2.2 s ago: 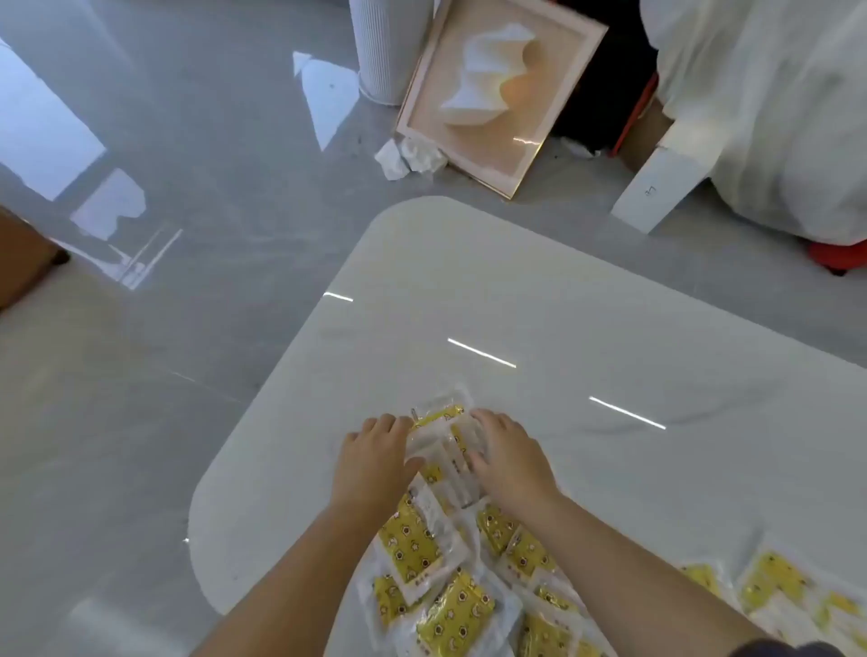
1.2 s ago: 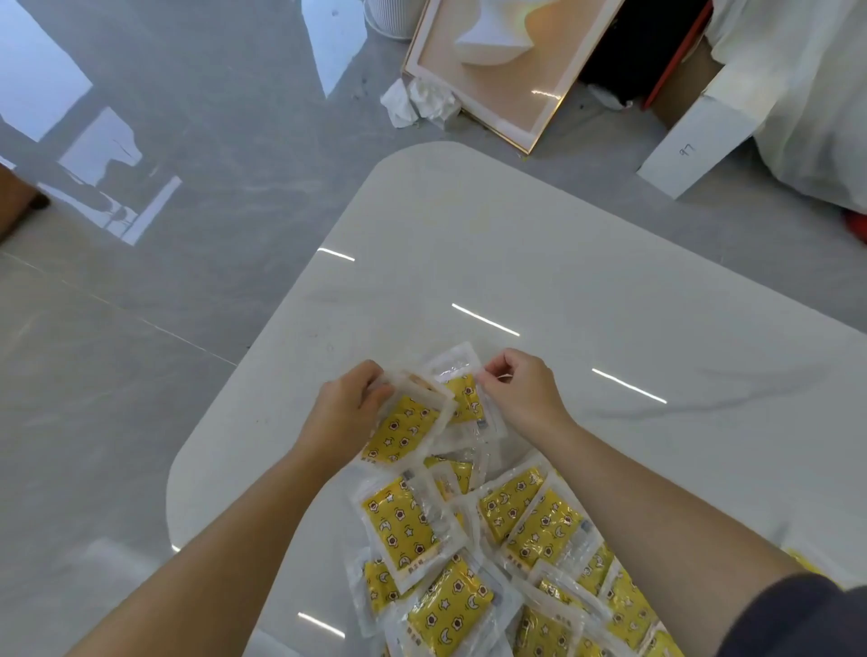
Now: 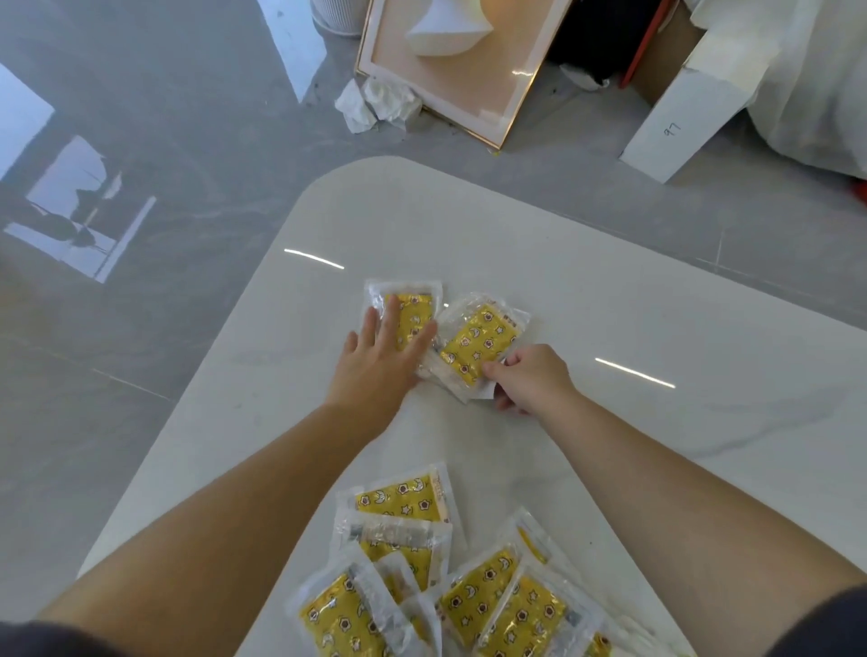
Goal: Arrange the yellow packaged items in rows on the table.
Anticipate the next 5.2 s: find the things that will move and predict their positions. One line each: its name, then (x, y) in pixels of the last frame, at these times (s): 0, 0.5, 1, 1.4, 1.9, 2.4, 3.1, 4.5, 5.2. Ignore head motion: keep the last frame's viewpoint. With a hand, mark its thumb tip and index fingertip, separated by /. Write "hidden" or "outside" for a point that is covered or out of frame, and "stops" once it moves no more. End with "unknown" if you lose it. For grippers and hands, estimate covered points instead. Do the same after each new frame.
yellow packet bunch: (408, 317) (416, 236) stops
yellow packet bunch: (478, 343) (480, 266) stops
yellow packet bunch: (402, 519) (402, 519) (402, 519) (407, 537) (422, 514) (460, 472) (576, 310) (648, 326) (640, 327)
yellow packet bunch: (347, 619) (347, 619) (347, 619) (357, 637) (356, 638) (356, 571) (435, 414) (593, 311) (572, 309)
left hand: (421, 369)/(431, 311) (403, 289)/(433, 239) (360, 510)/(361, 477) (362, 559)/(350, 512) (368, 562)/(355, 538) (352, 515)/(351, 519) (423, 358)/(414, 368) (570, 301)/(561, 275) (476, 582)/(460, 555)
right hand: (484, 364)/(500, 378) (503, 288)/(507, 296) (435, 477)/(435, 450) (374, 523)/(409, 482) (431, 508)/(453, 514) (487, 479)/(480, 471) (577, 327)/(591, 316) (649, 359)/(646, 360) (547, 575)/(556, 549)

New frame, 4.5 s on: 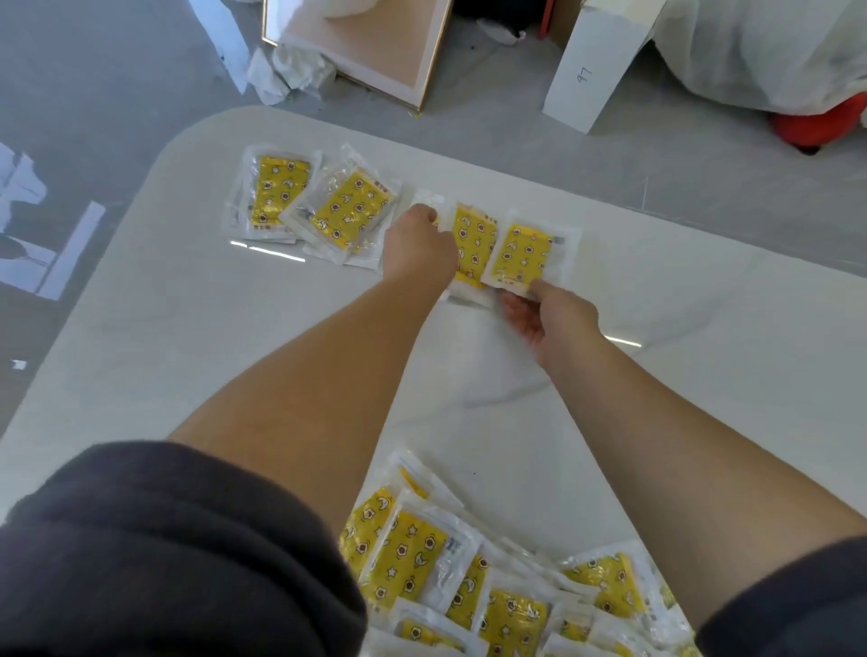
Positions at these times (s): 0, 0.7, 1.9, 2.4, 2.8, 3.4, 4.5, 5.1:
yellow packet bunch: (467, 245) (448, 245) stops
yellow packet bunch: (368, 526) (368, 526) (297, 510) (403, 488) (548, 356) (537, 271) (522, 280) (522, 280)
yellow packet bunch: (405, 558) (405, 558) (407, 535) (545, 450) (636, 374) (593, 299) (563, 287) (563, 287)
yellow packet bunch: hidden (713, 567) (713, 567) (713, 567) (713, 567) (713, 567) (735, 560) (731, 548)
left hand: (437, 234)/(432, 211) (353, 522)/(341, 500) (256, 494)/(250, 508) (368, 464)/(357, 464) (520, 335)/(532, 342) (540, 296)/(531, 267) (703, 515)/(698, 518) (707, 494)/(697, 506)
right hand: (524, 287)/(522, 289) (424, 507)/(437, 483) (448, 512)/(461, 524) (600, 429)/(598, 436) (678, 332)/(677, 343) (658, 293)/(645, 272) (792, 585)/(785, 553) (796, 586)/(805, 585)

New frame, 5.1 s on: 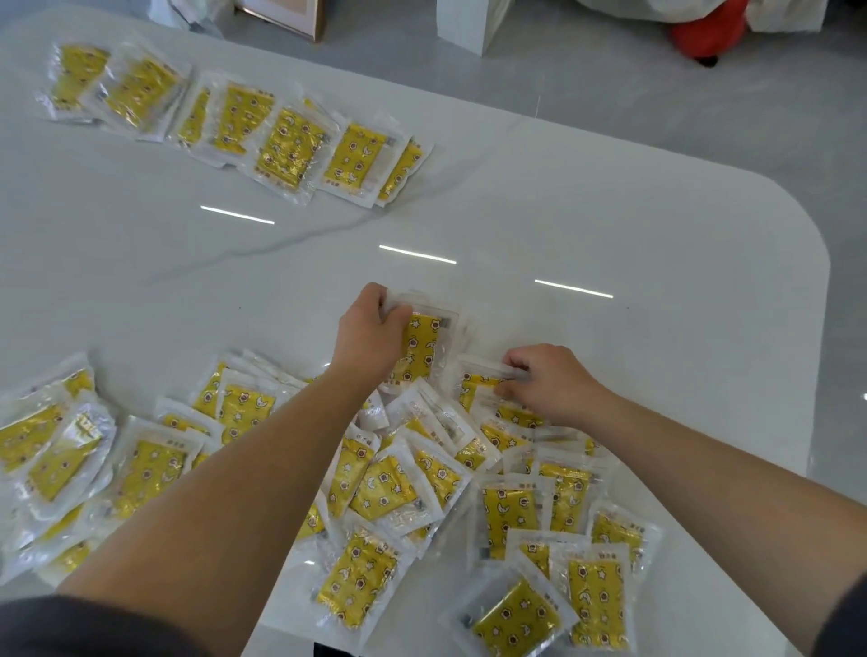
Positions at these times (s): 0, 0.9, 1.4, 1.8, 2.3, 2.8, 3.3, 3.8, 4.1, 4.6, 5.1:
yellow packet bunch: (419, 344) (386, 160) (381, 150) stops
yellow packet bunch: (485, 389) (468, 194) (466, 184) stops
yellow packet bunch: hidden (409, 420) (409, 420) (409, 420) (409, 420) (402, 418) (381, 396) (371, 372) (348, 319) (336, 306) (336, 329)
yellow packet bunch: hidden hidden hidden (468, 445) (468, 445) (461, 440) (447, 429) (438, 449) (439, 386) (426, 428) (415, 432)
left hand: (402, 302)/(393, 312) (365, 96)/(365, 100) (376, 137)/(362, 106) (384, 293)/(379, 282) (418, 398)/(431, 357) (391, 390)/(390, 386) (364, 354)/(363, 354) (350, 327)/(350, 327) (322, 279)/(321, 281) (313, 265)/(313, 266) (319, 283)/(319, 287)
right hand: (491, 383)/(504, 385) (476, 145)/(482, 150) (491, 170)/(492, 155) (510, 312)/(500, 295) (466, 382)/(457, 376) (445, 406)/(452, 415) (432, 440)/(448, 425) (429, 412)/(430, 406) (448, 333)/(454, 332) (414, 359)/(420, 364) (420, 372)/(424, 376)

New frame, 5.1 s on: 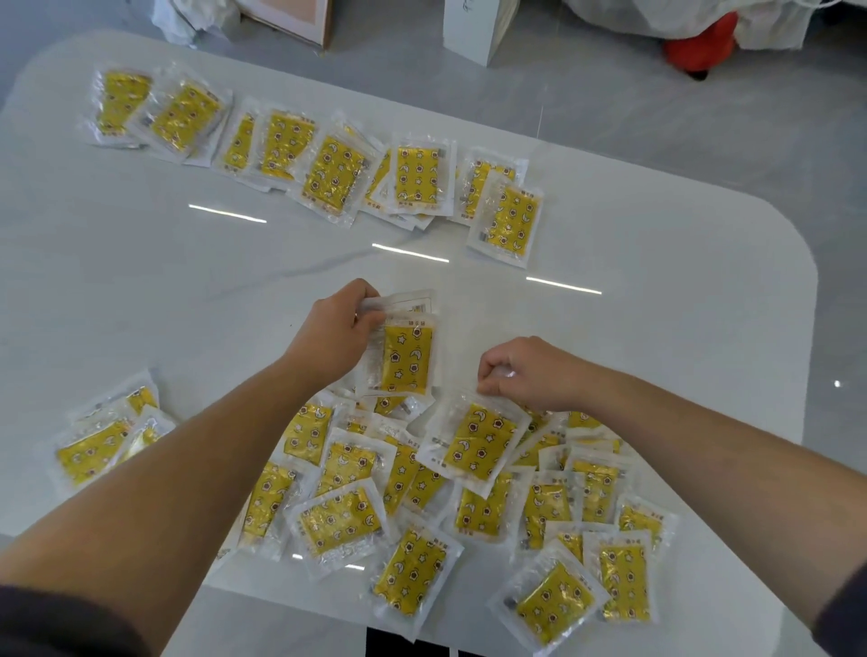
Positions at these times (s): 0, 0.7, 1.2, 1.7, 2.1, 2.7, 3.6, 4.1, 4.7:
yellow packet bunch: (405, 351) (409, 371) (416, 322) (465, 211) (474, 201) (475, 195) stops
yellow packet bunch: (478, 440) (473, 475) (485, 379) (534, 252) (543, 242) (555, 219) stops
yellow packet bunch: (347, 467) (347, 467) (347, 467) (347, 467) (347, 467) (347, 467) (347, 467) (341, 469) (343, 445)
left hand: (380, 307)/(379, 310) (388, 318)/(384, 323) (397, 273)/(393, 277) (447, 154)/(448, 157) (453, 141)/(463, 126) (473, 237)/(476, 198) (300, 412)/(308, 388) (312, 391)/(315, 378) (293, 380)/(288, 385)
right hand: (474, 385)/(478, 390) (474, 424)/(488, 437) (494, 325)/(506, 328) (538, 191)/(526, 199) (538, 179)/(529, 169) (515, 238)/(538, 202) (361, 452)/(382, 417) (370, 450)/(381, 447) (366, 413)/(378, 422)

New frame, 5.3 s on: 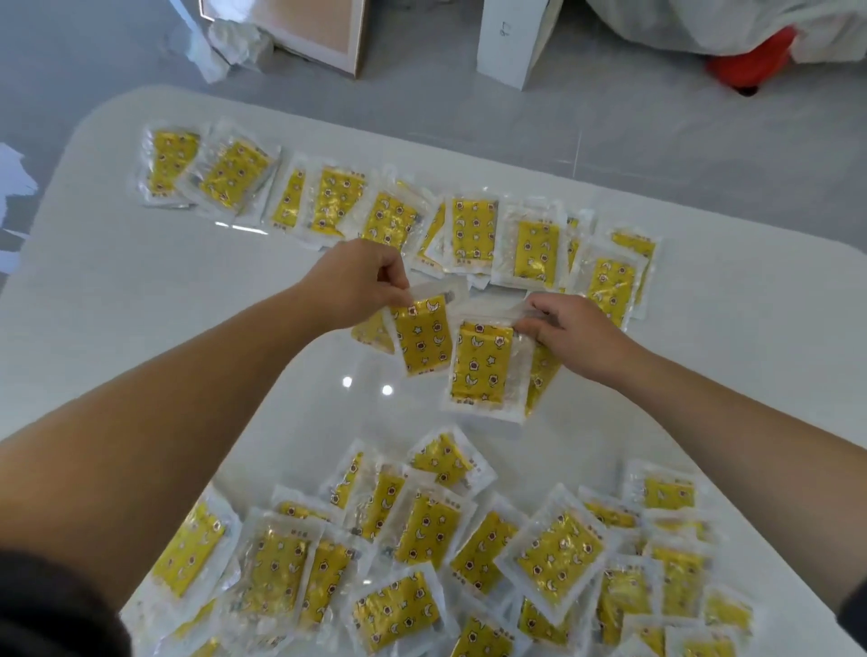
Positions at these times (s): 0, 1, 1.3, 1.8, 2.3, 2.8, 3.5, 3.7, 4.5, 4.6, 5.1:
yellow packet bunch: (410, 332) (315, 209) (327, 204) (305, 200) stops
yellow packet bunch: (490, 364) (385, 214) stops
yellow packet bunch: (187, 547) (187, 547) (187, 547) (187, 547) (187, 547) (177, 545) (133, 517) (123, 509) (120, 499) (118, 479) (309, 393)
yellow packet bunch: hidden hidden hidden hidden (138, 505) (138, 505) (138, 505) (138, 505) (155, 495) (159, 480) (392, 391)
left hand: (414, 302)/(402, 297) (324, 159)/(325, 159) (327, 191)/(329, 162) (269, 451)/(278, 445) (171, 490)/(178, 463) (168, 501)/(150, 485) (145, 466)/(147, 454) (135, 475)/(132, 463) (114, 474)/(123, 464) (115, 451)/(122, 440) (310, 370)/(305, 352)
right hand: (513, 321)/(543, 335) (402, 164)/(418, 177) (401, 206)/(397, 185) (348, 468)/(337, 449) (226, 530)/(237, 500) (214, 508)/(214, 512) (172, 468)/(179, 469) (208, 469)/(222, 455) (194, 466)/(195, 485) (201, 447)/(204, 465) (415, 351)/(437, 360)

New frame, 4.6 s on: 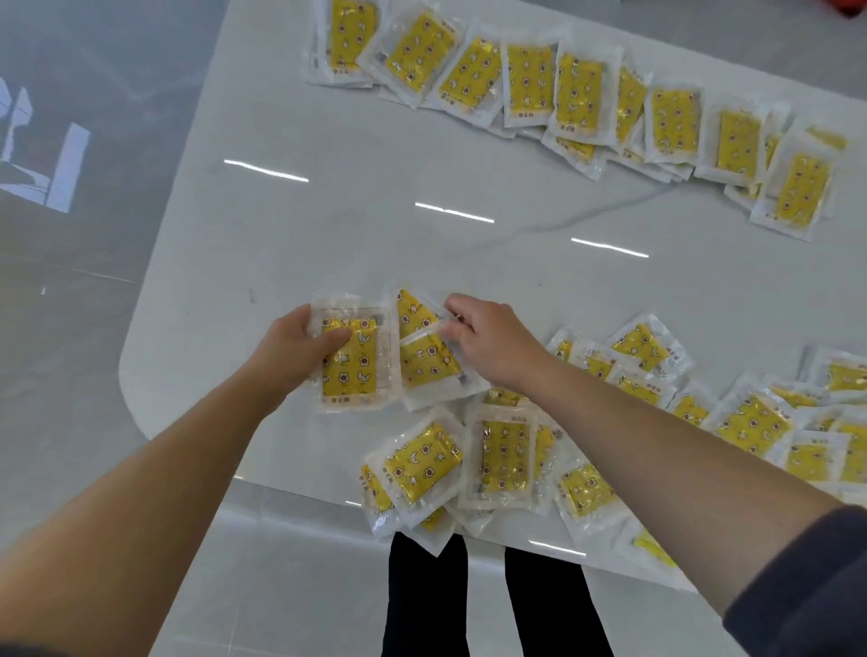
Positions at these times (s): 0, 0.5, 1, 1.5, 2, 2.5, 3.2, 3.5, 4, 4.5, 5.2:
yellow packet bunch: (351, 358) (559, 268) (772, 179) (764, 165) stops
yellow packet bunch: (427, 347) (675, 256) outside (825, 189) (845, 194) stops
yellow packet: (423, 462) (423, 462) (423, 462) (423, 462) (423, 462) (423, 462) (428, 445) (427, 438) (439, 397) (515, 425) (528, 438)
yellow packet: (504, 455) (504, 455) (504, 455) (504, 455) (504, 455) (504, 455) (503, 451) (501, 448) (541, 426) (521, 433) (534, 444)
left hand: (348, 329)/(347, 320) (568, 243)/(554, 227) (822, 138)/(749, 119) (788, 141)/(756, 80) (753, 310)/(741, 271) (585, 446)/(578, 400) (448, 465)/(403, 411) (438, 442)/(412, 431) (427, 384)/(424, 407) (451, 412)/(450, 406) (420, 455)/(399, 443)
right hand: (444, 323)/(461, 336) (682, 222)/(729, 223) outside outside/(858, 139) (801, 304)/(786, 281) (668, 460)/(648, 445) (509, 450)/(539, 420) (498, 442)/(518, 451) (543, 418)/(555, 406) (517, 419)/(530, 407) (525, 432)/(556, 412)

